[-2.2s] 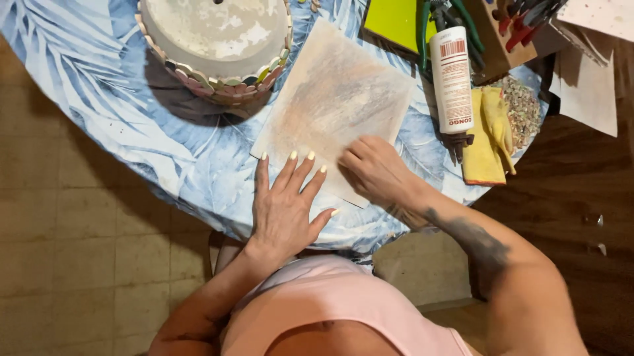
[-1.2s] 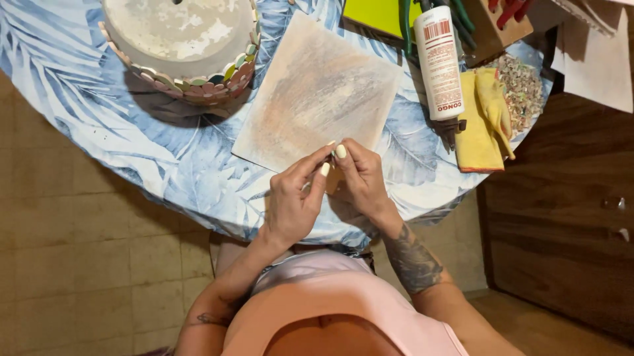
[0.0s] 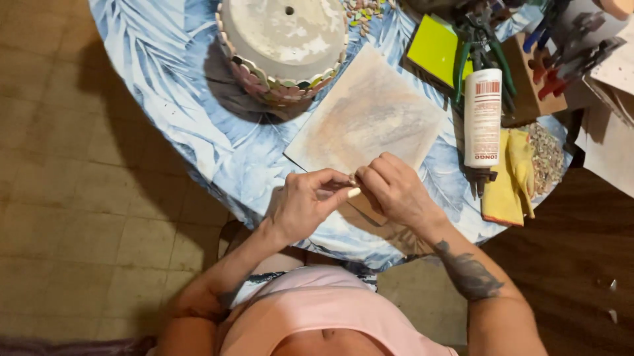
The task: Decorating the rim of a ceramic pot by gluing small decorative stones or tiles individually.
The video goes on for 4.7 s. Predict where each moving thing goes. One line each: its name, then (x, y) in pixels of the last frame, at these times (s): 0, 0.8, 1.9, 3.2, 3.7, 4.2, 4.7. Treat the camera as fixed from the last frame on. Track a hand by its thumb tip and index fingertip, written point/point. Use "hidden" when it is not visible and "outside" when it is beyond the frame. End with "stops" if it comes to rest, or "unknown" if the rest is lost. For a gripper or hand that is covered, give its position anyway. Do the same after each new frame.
white glue bottle: (483, 119) (484, 112) (552, 170) (553, 151) (433, 129) stops
small green mosaic tile: (353, 179) (366, 182) (394, 186) (394, 185) (347, 168) (298, 150) (280, 137)
left hand: (351, 191)/(351, 182) (367, 182)/(366, 180) (394, 185)/(387, 185) (395, 185)/(387, 185) (329, 159)/(325, 172) (292, 150)/(288, 166) (273, 135)/(273, 151)
right hand: (360, 177)/(361, 174) (469, 138)/(514, 109) (482, 198)/(550, 175) (481, 179)/(530, 147) (398, 153)/(395, 142) (298, 150)/(293, 150) (279, 136)/(275, 137)

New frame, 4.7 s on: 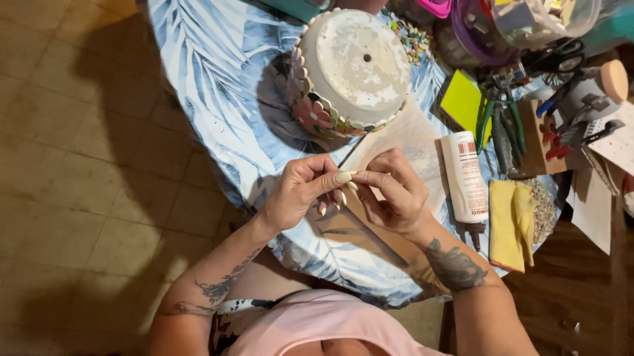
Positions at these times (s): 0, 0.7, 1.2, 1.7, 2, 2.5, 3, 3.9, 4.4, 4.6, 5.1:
small green mosaic tile: (352, 175) (345, 128) (339, 121) stops
left hand: (346, 172)/(340, 186) (328, 154)/(326, 134) (329, 151)/(331, 125) (327, 154)/(329, 123) (321, 161)/(312, 122) (322, 156)/(310, 122) (327, 165)/(318, 127) (322, 162)/(314, 131) (320, 161)/(314, 133) (320, 162)/(313, 134) (322, 155)/(313, 130)
right hand: (358, 176)/(355, 177) (358, 121)/(351, 124) (350, 122)/(348, 125) (346, 122)/(362, 112) (339, 155)/(340, 134) (343, 150)/(342, 117) (358, 143)/(351, 135) (346, 146)/(347, 133) (349, 148)/(348, 125) (345, 150)/(344, 127) (348, 151)/(352, 150)

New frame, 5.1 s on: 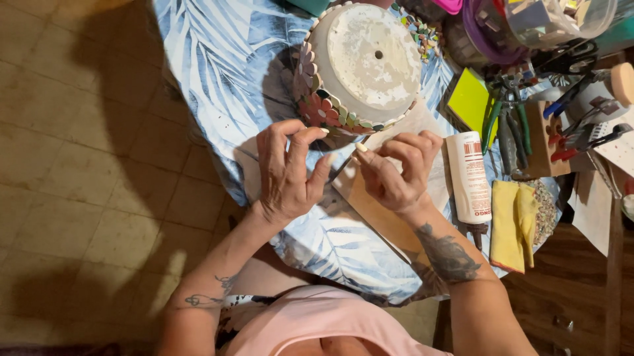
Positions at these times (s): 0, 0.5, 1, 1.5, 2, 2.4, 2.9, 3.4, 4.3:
left hand: (333, 160)/(324, 133) (336, 143)/(347, 132) (334, 143)/(348, 127) (333, 141)/(356, 123) (331, 144)/(349, 130) (326, 143)/(350, 126) (328, 142)/(352, 126) (329, 143)/(351, 126) (327, 147)/(344, 130)
right hand: (358, 155)/(362, 154) (377, 139)/(366, 133) (377, 137)/(367, 133) (377, 136)/(368, 134) (375, 135)/(366, 134) (380, 120)/(369, 117) (374, 124)/(367, 120) (367, 130)/(362, 127) (375, 145)/(367, 141)

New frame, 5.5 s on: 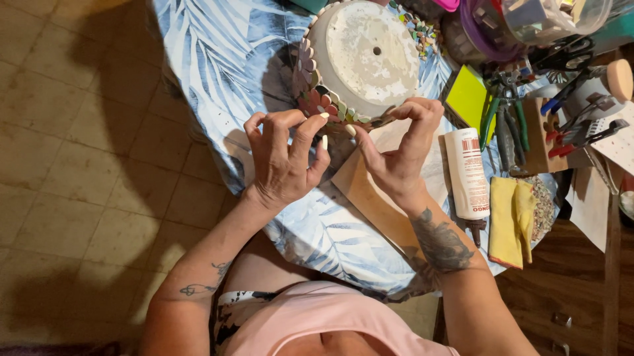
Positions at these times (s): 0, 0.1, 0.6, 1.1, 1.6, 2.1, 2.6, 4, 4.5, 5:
left hand: (322, 141)/(325, 116) (320, 141)/(325, 115) (318, 142)/(323, 118) (324, 149)/(340, 132) (323, 147)/(332, 129) (324, 147)/(329, 127) (323, 146)/(329, 126) (337, 139)/(331, 113) (321, 130)/(316, 108) (317, 31)/(343, 17)
right hand: (356, 124)/(397, 116) (357, 121)/(398, 117) (354, 148)/(366, 144) (364, 145)/(360, 131) (368, 142)/(358, 131) (360, 145)/(360, 132) (362, 144)/(360, 131) (437, 225)/(433, 214) (442, 228)/(443, 220) (452, 100)/(431, 80)

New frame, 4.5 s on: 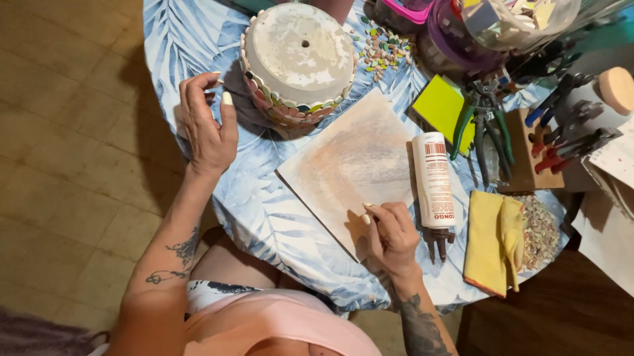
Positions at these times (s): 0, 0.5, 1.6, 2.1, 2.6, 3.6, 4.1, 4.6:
upturned ceramic pot with flower mosaic: (298, 65) (297, 66) (296, 65) (282, 57) stops
left hand: (224, 98)/(217, 77) (207, 5)/(264, 7) outside (201, 62)/(215, 29) (210, 92)/(180, 47) (328, 157)/(340, 145) (322, 156)/(333, 142) (317, 163)/(329, 146)
right hand: (367, 216)/(367, 206) (377, 85)/(369, 71) (358, 52)/(327, 43) outside/(309, 9) (357, 0)/(324, 4) (381, 49)/(376, 45) (360, 34)/(358, 26) (358, 41)/(363, 38)

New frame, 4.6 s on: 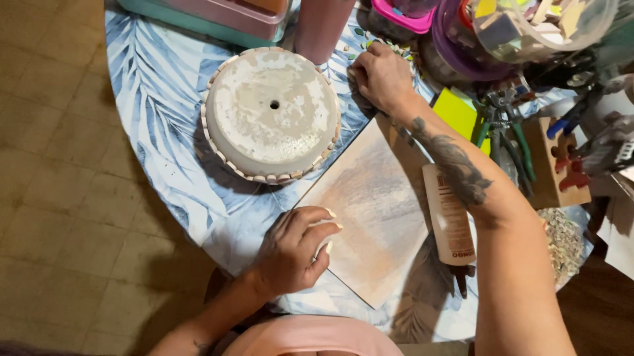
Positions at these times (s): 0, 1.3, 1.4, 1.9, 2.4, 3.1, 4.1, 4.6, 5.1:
small lime-green mosaic tile: hidden hidden hidden hidden (368, 257) (361, 259) (358, 268) (359, 274) hidden
left hand: (324, 247)/(336, 229) (318, 252)/(333, 236) (316, 254)/(330, 236) (364, 274)/(377, 260) (363, 270)/(373, 260) (354, 271)/(363, 263) (356, 274)/(364, 263) (357, 285)/(361, 269) (338, 340)/(343, 288)
right hand: (354, 71)/(359, 66) (360, 76)/(365, 74) (375, 87)/(371, 84) (372, 248)/(389, 242) (369, 249)/(384, 245) (376, 250)/(356, 257) (363, 263)/(352, 273) (361, 262)/(356, 271) (339, 247)/(350, 249)

